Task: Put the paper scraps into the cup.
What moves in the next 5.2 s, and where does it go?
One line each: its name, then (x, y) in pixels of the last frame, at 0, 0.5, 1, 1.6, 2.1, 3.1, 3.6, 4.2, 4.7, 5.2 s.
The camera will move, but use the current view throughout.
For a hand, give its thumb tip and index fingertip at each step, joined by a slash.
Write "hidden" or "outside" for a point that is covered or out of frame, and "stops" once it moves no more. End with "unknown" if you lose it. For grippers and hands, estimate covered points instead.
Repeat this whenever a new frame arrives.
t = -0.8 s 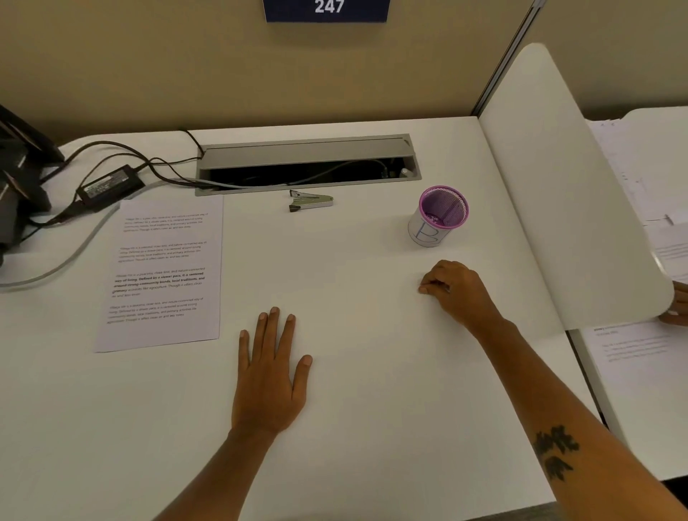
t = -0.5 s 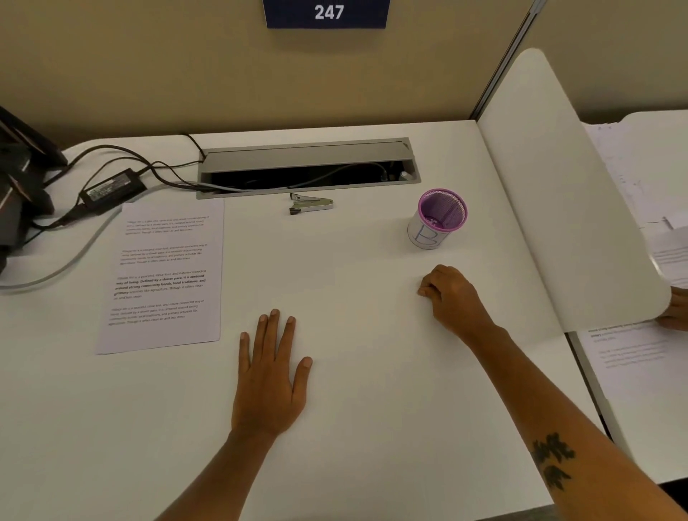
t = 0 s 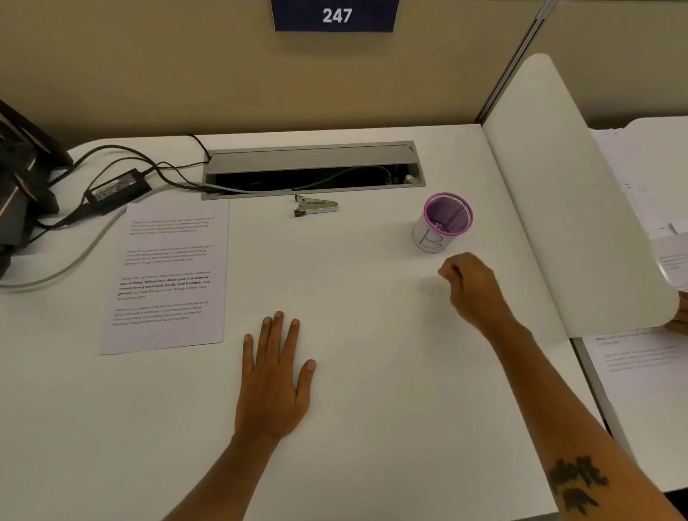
tiny white paper scrap: (440, 274) (456, 211) hidden hidden hidden hidden hidden hidden hidden hidden
tiny white paper scrap: hidden hidden hidden (431, 298) (426, 293) (431, 288) (434, 285) (457, 200) hidden hidden
right hand: (450, 272)/(445, 278) (463, 206)/(463, 207) (475, 213)/(474, 210) (436, 303)/(435, 296) (432, 298)/(430, 293) (429, 307)/(429, 298) (450, 300)/(444, 295) (467, 201)/(462, 206) (467, 203)/(462, 201) (469, 207)/(459, 201)

